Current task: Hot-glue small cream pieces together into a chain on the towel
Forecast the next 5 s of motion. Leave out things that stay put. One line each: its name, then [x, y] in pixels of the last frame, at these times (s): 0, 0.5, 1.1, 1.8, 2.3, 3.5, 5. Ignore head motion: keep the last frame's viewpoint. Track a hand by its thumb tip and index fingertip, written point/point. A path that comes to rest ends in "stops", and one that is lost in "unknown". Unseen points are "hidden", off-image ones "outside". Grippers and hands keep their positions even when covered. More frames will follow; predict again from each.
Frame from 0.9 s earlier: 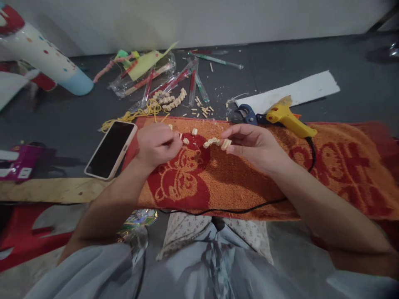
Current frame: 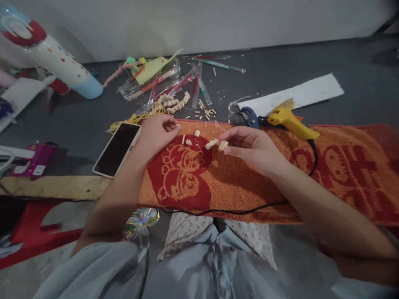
small cream stick bundle: [223, 145] [217, 144] [217, 144] [219, 146] [219, 147] [248, 149] [243, 150]
small cream stick bundle: [188, 134] [210, 143] [211, 144] [212, 146] [213, 147] [209, 160] [204, 151]
left hand: [182, 130]/[178, 129] [212, 146]/[207, 139] [214, 148]/[210, 142] [212, 151]/[211, 146] [212, 153]/[214, 147] [205, 162]/[210, 161] [201, 156]/[201, 153]
right hand: [220, 151]/[220, 141] [215, 149]/[215, 137] [214, 149]/[218, 137] [215, 149]/[216, 144] [216, 149]/[215, 145] [250, 151]/[246, 145] [247, 153]/[246, 149]

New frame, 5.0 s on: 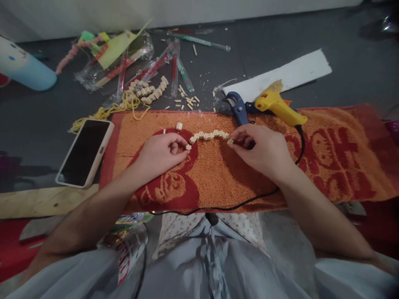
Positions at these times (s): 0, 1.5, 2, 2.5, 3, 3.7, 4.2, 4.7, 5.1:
right hand: [235, 146]/[233, 141] [233, 142]/[227, 139] [232, 142]/[226, 138] [232, 142]/[226, 138] [233, 142]/[225, 139] [233, 142]/[226, 142] [234, 142]/[227, 141] [234, 144]/[229, 139] [233, 145]/[232, 139]

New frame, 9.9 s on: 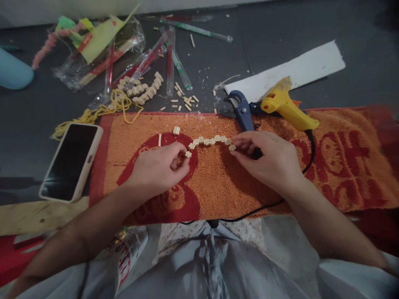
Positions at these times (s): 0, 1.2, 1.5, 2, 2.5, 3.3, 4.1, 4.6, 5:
right hand: [236, 150]/[233, 142] [234, 151]/[230, 150] [233, 151]/[230, 152] [234, 150]/[244, 156] [237, 149]/[243, 155] [238, 150]/[240, 152] [235, 147]/[232, 150] stops

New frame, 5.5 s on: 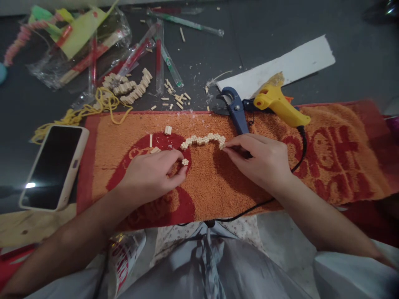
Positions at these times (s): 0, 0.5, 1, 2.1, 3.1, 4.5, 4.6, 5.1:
left hand: [181, 166]/[178, 164] [181, 165]/[178, 163] [181, 166]/[179, 163] [181, 165]/[179, 163] [181, 166]/[179, 163] [179, 166]/[178, 168] [180, 167]/[177, 169] [178, 169]/[175, 172]

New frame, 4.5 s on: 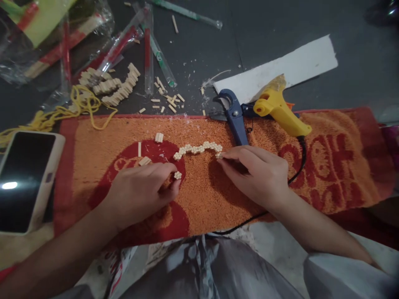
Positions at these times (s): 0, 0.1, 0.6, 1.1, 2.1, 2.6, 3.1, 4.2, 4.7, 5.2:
small cream stick bundle: [219, 155] [219, 155] [220, 157] [210, 159] [221, 159] [220, 160] [220, 158] [219, 155] stops
right hand: [225, 158]/[222, 161] [225, 158]/[223, 161] [224, 160]/[223, 164] [215, 164]/[211, 158] [224, 161]/[219, 160] [222, 161]/[218, 160] [224, 160]/[221, 164] [223, 158]/[224, 161] [224, 157]/[228, 162] [227, 157]/[227, 160]

